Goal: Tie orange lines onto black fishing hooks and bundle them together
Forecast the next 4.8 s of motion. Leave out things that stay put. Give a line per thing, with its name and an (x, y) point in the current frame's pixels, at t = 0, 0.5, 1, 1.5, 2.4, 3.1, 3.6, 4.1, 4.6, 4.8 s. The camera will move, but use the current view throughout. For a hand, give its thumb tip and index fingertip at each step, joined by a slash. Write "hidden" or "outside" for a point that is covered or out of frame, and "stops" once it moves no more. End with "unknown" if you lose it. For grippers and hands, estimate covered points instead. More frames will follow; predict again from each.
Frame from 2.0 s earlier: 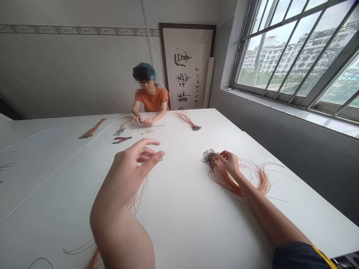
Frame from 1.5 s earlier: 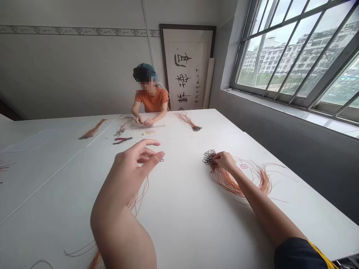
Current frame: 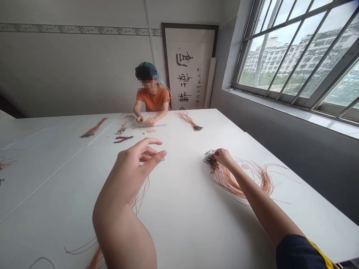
black fishing hook with orange line: hidden hidden hidden hidden (195, 151) (167, 146) (164, 143) (165, 144) (167, 143) (170, 143)
left hand: (166, 150)/(162, 148) (168, 150)/(162, 147) (168, 151)/(162, 147) (168, 151)/(162, 148) (170, 149)/(169, 152) (169, 146)/(170, 148) (170, 144)/(166, 149) (170, 144)/(166, 150) (174, 143)/(168, 149) (174, 140)/(169, 149)
right hand: (211, 157)/(214, 155) (213, 159)/(215, 158) (215, 158)/(218, 157) (210, 157)/(212, 155) (195, 151)/(196, 154) (164, 146)/(177, 146) (167, 151)/(166, 156) (168, 153)/(169, 160) (171, 153)/(172, 162) (173, 152)/(175, 162)

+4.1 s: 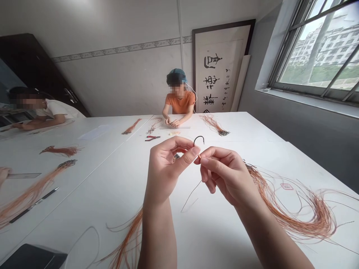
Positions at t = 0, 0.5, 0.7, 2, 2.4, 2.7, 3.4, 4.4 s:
black fishing hook with orange line: (196, 148) (199, 147) (201, 147) (205, 144) (237, 134) (226, 136) (200, 154) (200, 157)
left hand: (201, 148)/(196, 154) (206, 148)/(199, 154) (205, 145)/(200, 154) (213, 153)/(216, 144) (205, 151)/(214, 134) (203, 148)/(200, 119) (197, 141)/(196, 144) (200, 143)/(196, 138)
right hand: (198, 158)/(199, 166) (202, 159)/(202, 168) (203, 158)/(205, 168) (212, 147)/(207, 155) (237, 139)/(231, 145) (226, 139)/(223, 149) (202, 153)/(202, 169) (202, 159)/(202, 171)

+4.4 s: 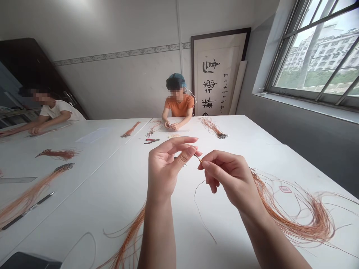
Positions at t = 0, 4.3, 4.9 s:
black fishing hook with orange line: (200, 160) (176, 155) (182, 156)
left hand: (199, 146)/(195, 141) (168, 143)/(166, 147) (174, 144)/(173, 147)

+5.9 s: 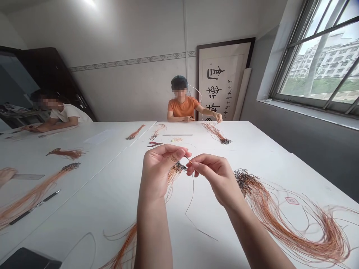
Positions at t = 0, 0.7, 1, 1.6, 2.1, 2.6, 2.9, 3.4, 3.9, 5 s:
black fishing hook with orange line: (190, 161) (193, 161) (192, 162) (193, 164) (196, 165) (200, 161) (200, 162) (201, 162) (199, 162) (202, 166)
left hand: (188, 147)/(187, 153) (196, 147)/(193, 152) (193, 146)/(189, 150) (195, 148)/(192, 152) (198, 147)/(197, 153) (188, 146)/(195, 152) (193, 146)/(196, 154) (193, 149)/(196, 155) (190, 149)/(194, 156) (197, 149)/(199, 159)
right hand: (190, 162)/(188, 169) (193, 163)/(192, 172) (197, 160)/(193, 167) (194, 166)/(192, 177) (195, 169)/(195, 180) (200, 167)/(204, 179) (200, 165)/(202, 178) (200, 164)/(197, 173) (210, 161)/(203, 159) (202, 171)/(200, 180)

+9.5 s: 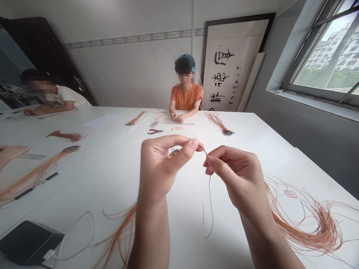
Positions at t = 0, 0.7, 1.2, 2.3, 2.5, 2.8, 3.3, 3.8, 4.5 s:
left hand: (200, 138)/(203, 148) (199, 139)/(203, 149) (200, 139)/(204, 149) (196, 137)/(207, 144) (199, 138)/(208, 145) (201, 139)/(211, 148) (203, 137)/(211, 148) (204, 138)/(212, 147) (203, 139)/(214, 146)
right hand: (207, 160)/(206, 172) (207, 159)/(206, 172) (207, 159)/(206, 172) (207, 163)/(208, 175) (207, 164)/(208, 176) (208, 165)/(210, 179) (209, 167)/(210, 179) (210, 168)/(211, 179) (211, 166)/(214, 178)

